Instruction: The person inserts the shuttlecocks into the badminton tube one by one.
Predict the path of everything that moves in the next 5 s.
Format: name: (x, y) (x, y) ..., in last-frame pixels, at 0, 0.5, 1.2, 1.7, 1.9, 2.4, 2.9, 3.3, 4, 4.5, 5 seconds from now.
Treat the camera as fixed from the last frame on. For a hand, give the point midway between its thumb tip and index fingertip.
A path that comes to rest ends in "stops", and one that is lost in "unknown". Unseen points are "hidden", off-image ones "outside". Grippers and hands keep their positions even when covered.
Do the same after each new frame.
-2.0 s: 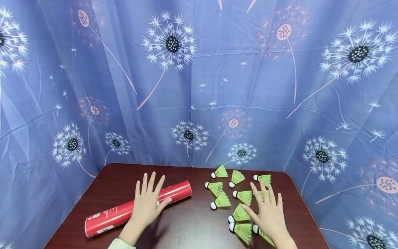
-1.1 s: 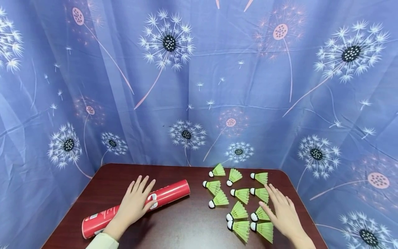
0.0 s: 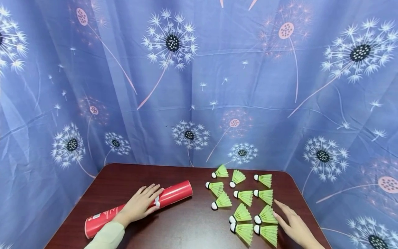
red badminton tube: (139, 209) (139, 209) (139, 209) (140, 207) (141, 206) (143, 203) (144, 202) (144, 203) (143, 204) (145, 204) (147, 204)
yellow-green shuttlecock: (266, 216) (266, 216) (263, 215) (262, 214) (263, 213) (265, 205) (267, 198) (262, 194) (240, 185) (231, 186) (222, 187)
right hand: (275, 207) (272, 212) (271, 213) (272, 214) (274, 213) (277, 207) (279, 200) (274, 194) (253, 187) (242, 186) (232, 187)

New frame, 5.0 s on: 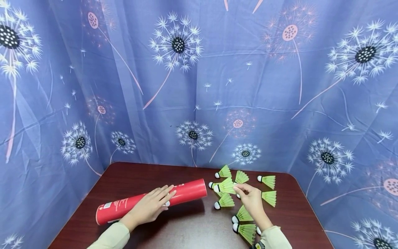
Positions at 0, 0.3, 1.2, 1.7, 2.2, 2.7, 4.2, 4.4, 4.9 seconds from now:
yellow-green shuttlecock: (225, 186) (220, 186) (213, 189) (212, 190) (211, 191) hidden hidden hidden hidden
right hand: (235, 187) (230, 187) (217, 191) (215, 192) (212, 193) (212, 193) (252, 214) (252, 213) (252, 207)

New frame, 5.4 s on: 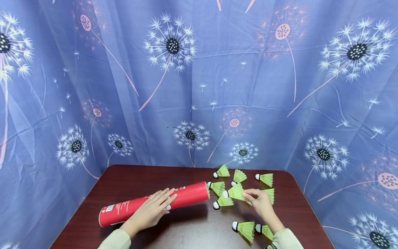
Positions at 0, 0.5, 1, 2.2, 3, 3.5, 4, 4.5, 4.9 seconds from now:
yellow-green shuttlecock: (235, 193) (222, 188) (216, 189) (211, 192) hidden hidden hidden hidden hidden
right hand: (244, 194) (232, 190) (223, 191) (213, 195) (211, 196) (225, 193) (234, 194) (232, 199) (233, 200)

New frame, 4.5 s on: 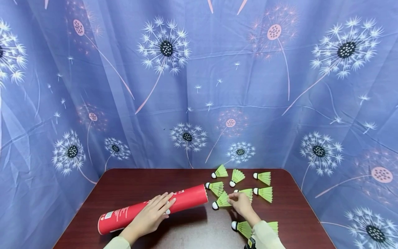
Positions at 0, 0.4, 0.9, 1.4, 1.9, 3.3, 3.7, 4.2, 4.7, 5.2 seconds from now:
yellow-green shuttlecock: (222, 201) (223, 201) (225, 197) (222, 192) (216, 190) (209, 196) hidden hidden hidden hidden
right hand: (230, 199) (231, 200) (233, 197) (232, 193) (224, 192) (211, 198) (209, 199) (210, 198) (227, 189) (247, 181)

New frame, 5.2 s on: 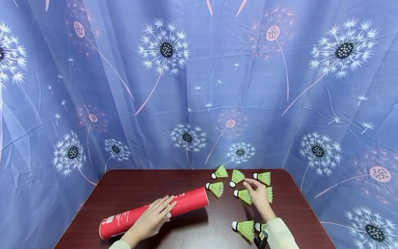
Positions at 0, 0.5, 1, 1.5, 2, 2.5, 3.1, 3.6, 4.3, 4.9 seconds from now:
yellow-green shuttlecock: (244, 196) (244, 196) (243, 196) (241, 197) (235, 191) (228, 193) (218, 192) (215, 196) (213, 198) hidden
right hand: (246, 182) (255, 188) (253, 196) (250, 198) (247, 192) (240, 192) (229, 193) (222, 195) (214, 198) (212, 200)

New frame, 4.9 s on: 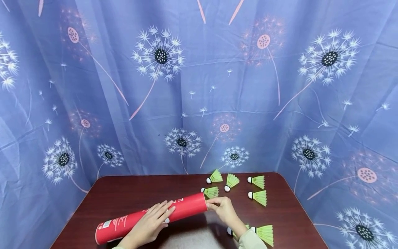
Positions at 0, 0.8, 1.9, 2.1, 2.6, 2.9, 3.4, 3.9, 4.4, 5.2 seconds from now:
yellow-green shuttlecock: (259, 197) (259, 197) (257, 197) (257, 196) (260, 195) (258, 192) (250, 188) (237, 187) (227, 190) (212, 194)
right hand: (207, 205) (254, 189) (267, 201) (267, 202) (269, 199) (267, 196) (259, 192) (247, 191) (236, 194) (221, 198)

